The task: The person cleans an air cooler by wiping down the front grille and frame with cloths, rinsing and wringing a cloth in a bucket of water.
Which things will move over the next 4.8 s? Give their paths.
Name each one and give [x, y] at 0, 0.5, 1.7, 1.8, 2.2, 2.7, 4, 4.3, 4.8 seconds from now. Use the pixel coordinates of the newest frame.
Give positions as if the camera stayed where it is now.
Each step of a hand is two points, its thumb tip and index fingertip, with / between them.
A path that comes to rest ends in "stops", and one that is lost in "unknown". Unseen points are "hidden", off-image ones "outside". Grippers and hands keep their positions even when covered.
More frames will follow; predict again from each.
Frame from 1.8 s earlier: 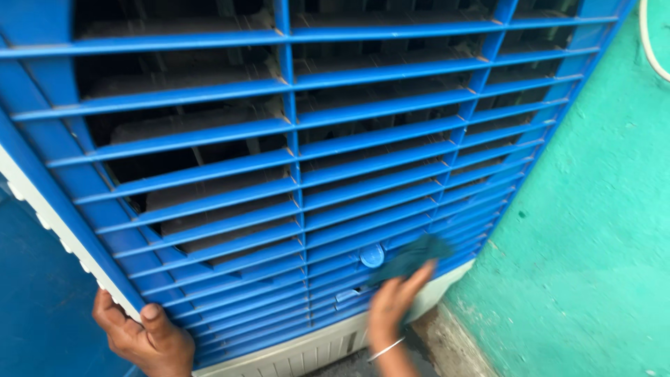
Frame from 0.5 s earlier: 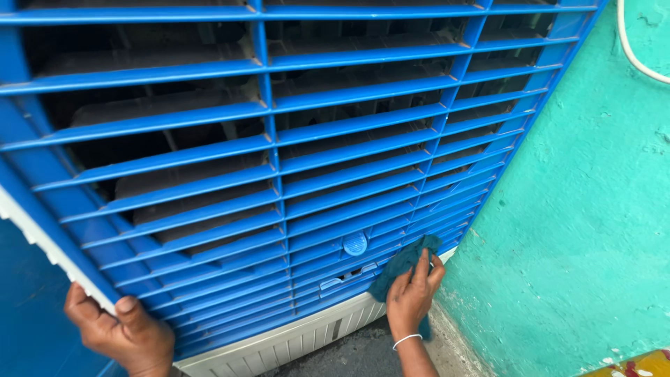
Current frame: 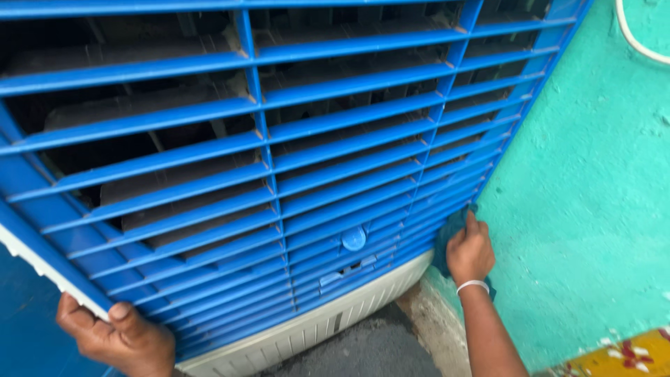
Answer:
dark teal cloth: [452, 239] [421, 270] [451, 252] [431, 258] [418, 272] [446, 254] [396, 290] [437, 253] [388, 290]
left hand: [119, 306]/[82, 288] [124, 303]/[81, 284] [132, 308]/[89, 289] [130, 310]/[89, 290] [126, 312]/[80, 286] [134, 308]/[83, 285] [125, 309]/[75, 290] stops
right hand: [461, 231]/[467, 212] [434, 255]/[437, 231] [466, 229]/[470, 213] [445, 242]/[449, 226] [435, 250]/[438, 229] [461, 235]/[467, 220] [418, 259]/[427, 237] [460, 234]/[469, 216] [409, 264]/[419, 241]

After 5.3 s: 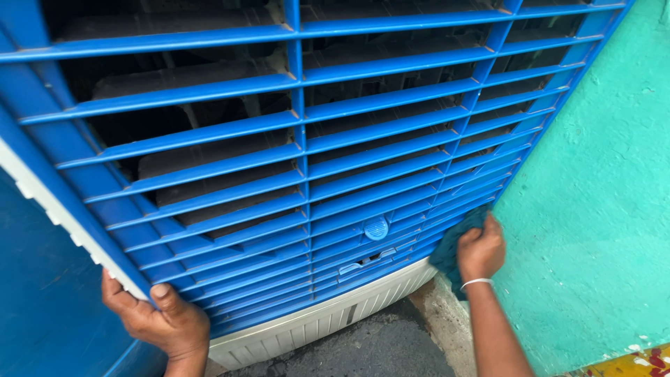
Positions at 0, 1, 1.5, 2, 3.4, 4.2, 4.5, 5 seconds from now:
dark teal cloth: [452, 249] [458, 240] [412, 287] [437, 230] [477, 197] [378, 264] [222, 332] outside
left hand: [161, 285]/[113, 266] [154, 284]/[107, 265] [157, 288]/[106, 270] [159, 287]/[109, 266] [164, 287]/[113, 268] [211, 309]/[104, 289] [200, 318]/[111, 296] outside/[31, 365]
right hand: [477, 229]/[486, 210] [477, 222]/[485, 207] [436, 255]/[438, 235] [418, 234]/[455, 226] [466, 203]/[498, 197] [367, 275]/[400, 250] [233, 353]/[223, 330] [230, 359]/[208, 334]

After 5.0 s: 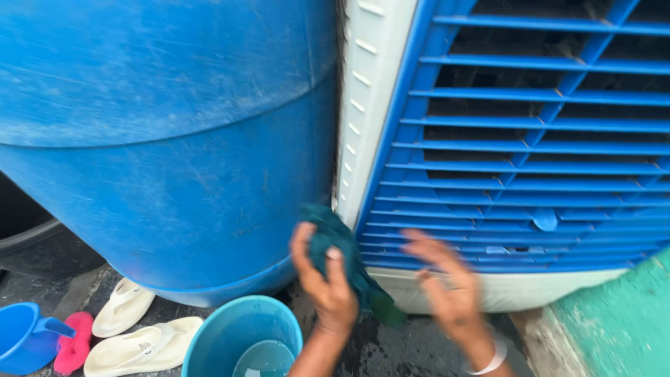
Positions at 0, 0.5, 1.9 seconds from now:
dark teal cloth: [343, 260] [334, 242] [422, 266]
left hand: [345, 249]/[314, 222] [370, 247]/[347, 232] [478, 276]/[472, 248]
right hand: [427, 272]/[412, 249] [473, 228]/[495, 204] [472, 231]/[494, 208]

